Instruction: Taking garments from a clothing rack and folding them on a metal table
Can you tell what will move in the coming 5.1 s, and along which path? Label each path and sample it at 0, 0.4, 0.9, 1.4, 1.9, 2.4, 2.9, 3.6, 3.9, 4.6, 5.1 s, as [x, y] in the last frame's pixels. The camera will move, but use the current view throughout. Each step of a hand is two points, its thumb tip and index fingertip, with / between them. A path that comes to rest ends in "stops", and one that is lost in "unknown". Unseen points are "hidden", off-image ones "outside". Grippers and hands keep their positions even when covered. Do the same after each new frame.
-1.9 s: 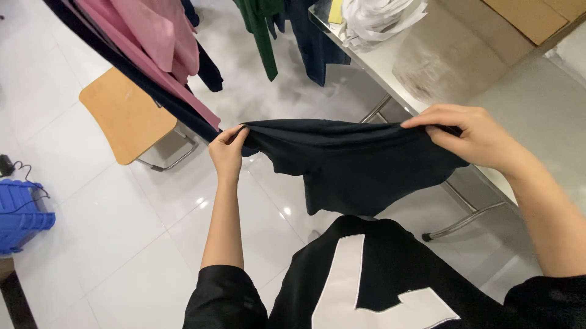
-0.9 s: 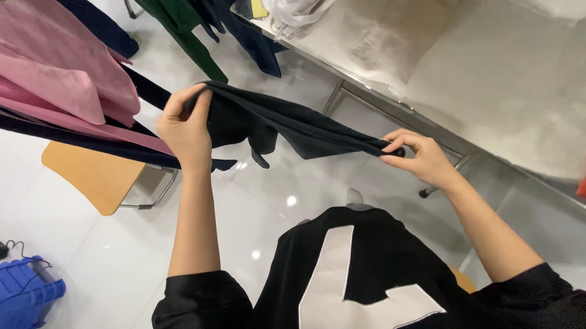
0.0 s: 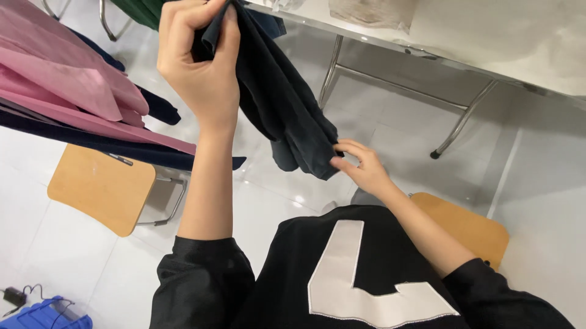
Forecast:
dark T-shirt: [279, 96] [286, 92] [287, 92] [297, 92] [314, 87] [308, 86] [289, 93] [272, 91] [309, 101] [403, 115] [472, 114]
left hand: [226, 6]/[225, 9] [241, 4]/[238, 22] outside/[230, 21] outside/[254, 3] outside/[275, 2] outside outside [198, 37]/[197, 32] [198, 86]/[194, 78] [281, 114]/[286, 111] [341, 45]/[341, 45]
right hand: [334, 160]/[332, 150] [334, 135]/[328, 130] [335, 134]/[344, 134] [336, 149]/[341, 133] [342, 132]/[353, 123] [330, 127]/[330, 126] [335, 129]/[332, 129] [373, 100]/[378, 92] [415, 52]/[422, 44] [459, 68]/[476, 54] outside

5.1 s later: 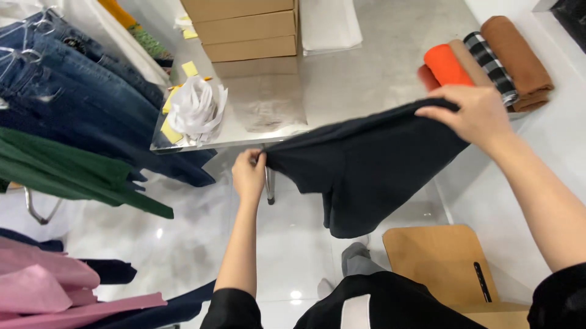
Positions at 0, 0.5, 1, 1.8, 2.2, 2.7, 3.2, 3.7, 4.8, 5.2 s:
dark T-shirt: [371, 164] [387, 79] [383, 46] [371, 67] [365, 76] [367, 73] [363, 74] [370, 73] [365, 80] [362, 82]
left hand: [261, 155]/[262, 155] [263, 62]/[265, 60] [280, 25]/[281, 25] [292, 57]/[288, 56] [295, 62]/[286, 66] [301, 68]/[288, 63] [301, 68]/[296, 60] [324, 58]/[319, 47] [298, 71]/[294, 76] [306, 82]/[301, 93]

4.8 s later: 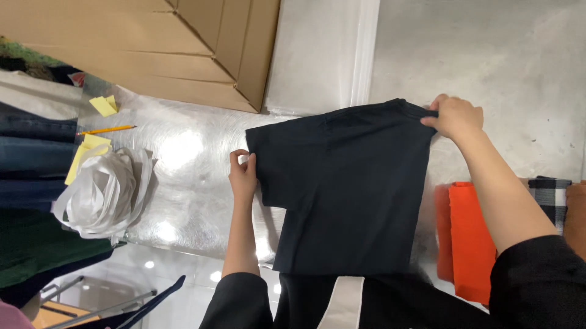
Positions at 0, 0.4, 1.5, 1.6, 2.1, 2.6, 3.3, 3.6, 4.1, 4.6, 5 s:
dark T-shirt: [353, 187] [348, 189] [360, 185] [358, 194] [359, 202] [362, 205] [363, 198] [373, 193] [364, 202] [356, 213] [353, 216]
left hand: [253, 154]/[248, 158] [267, 168]/[261, 171] [304, 195]/[300, 178] [310, 205]/[296, 181] [298, 215]/[299, 197] [301, 218]/[302, 204] [341, 150]/[337, 143] [359, 133]/[347, 115] [339, 135]/[346, 127] [340, 150]/[336, 147] [331, 162]/[340, 153]
right hand: [421, 118]/[432, 109] [392, 96]/[395, 94] [280, 165]/[299, 146] [298, 154]/[301, 146] [357, 218]/[370, 202] [381, 190]/[391, 181] [425, 139]/[438, 131] [418, 129]/[424, 124] [449, 134]/[436, 137] [404, 153]/[417, 139] [401, 176]/[401, 168]

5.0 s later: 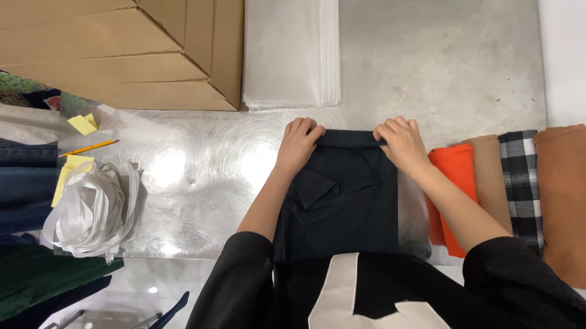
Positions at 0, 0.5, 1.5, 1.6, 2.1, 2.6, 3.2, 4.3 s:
dark T-shirt: [342, 192] [341, 196] [345, 206] [345, 208] [337, 214] [338, 226] [339, 223] [341, 200]
left hand: [313, 144]/[321, 133] [313, 152]/[314, 150] [315, 176]/[319, 172] [314, 180]/[319, 175] [318, 185]/[318, 163] [308, 210]/[311, 198] [309, 209]/[308, 188] [302, 173]/[301, 166]
right hand: [381, 148]/[379, 139] [382, 155]/[387, 141] [375, 168]/[379, 161] [362, 168]/[367, 156] [354, 185]/[352, 169] [361, 210]/[351, 201] [367, 210]/[370, 187] [370, 169]/[368, 154]

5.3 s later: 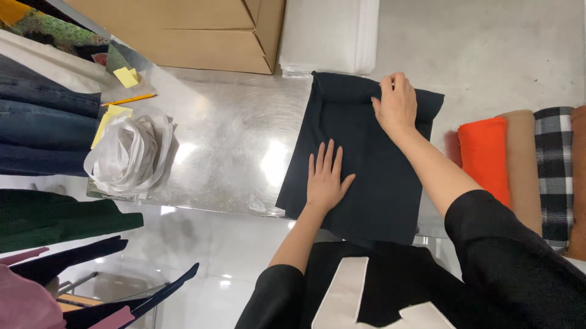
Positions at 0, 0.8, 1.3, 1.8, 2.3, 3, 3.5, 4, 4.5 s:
dark T-shirt: [366, 155] [356, 162] [345, 177] [348, 190] [345, 178] [347, 191] [339, 175] [336, 194] [335, 192]
left hand: [355, 175]/[341, 148] [330, 192]/[312, 169] [319, 199]/[299, 178] [310, 167]/[327, 151] [307, 177]/[316, 164] [326, 185]/[324, 163] [330, 161]/[323, 154] [316, 207]/[316, 175] [316, 208]/[310, 172]
right hand: [374, 100]/[383, 89] [367, 116]/[368, 94] [364, 157]/[352, 133] [373, 171]/[377, 144] [377, 162]/[376, 138] [362, 182]/[370, 147] [365, 177]/[356, 149] [352, 204]/[365, 179] [339, 211]/[342, 173]

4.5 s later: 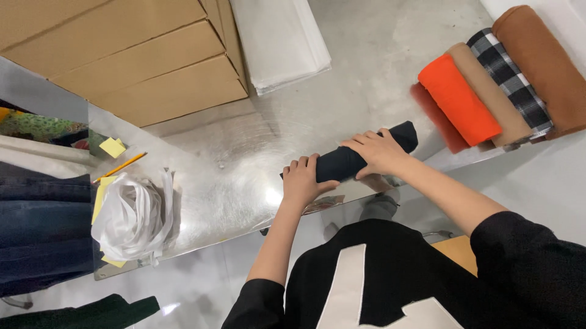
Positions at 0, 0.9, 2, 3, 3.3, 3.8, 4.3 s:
dark T-shirt: [346, 161] [397, 153] [513, 60] [494, 74] hidden hidden hidden
left hand: [336, 186]/[316, 158] [340, 154]/[348, 133] [461, 32]/[455, 22] [327, 160]/[317, 144] [266, 218]/[247, 214] [188, 327]/outside outside
right hand: [357, 179]/[344, 145] [421, 171]/[411, 141] [519, 77]/[544, 44] [335, 167]/[326, 151] [283, 196]/[274, 186] [187, 267]/[162, 255] outside

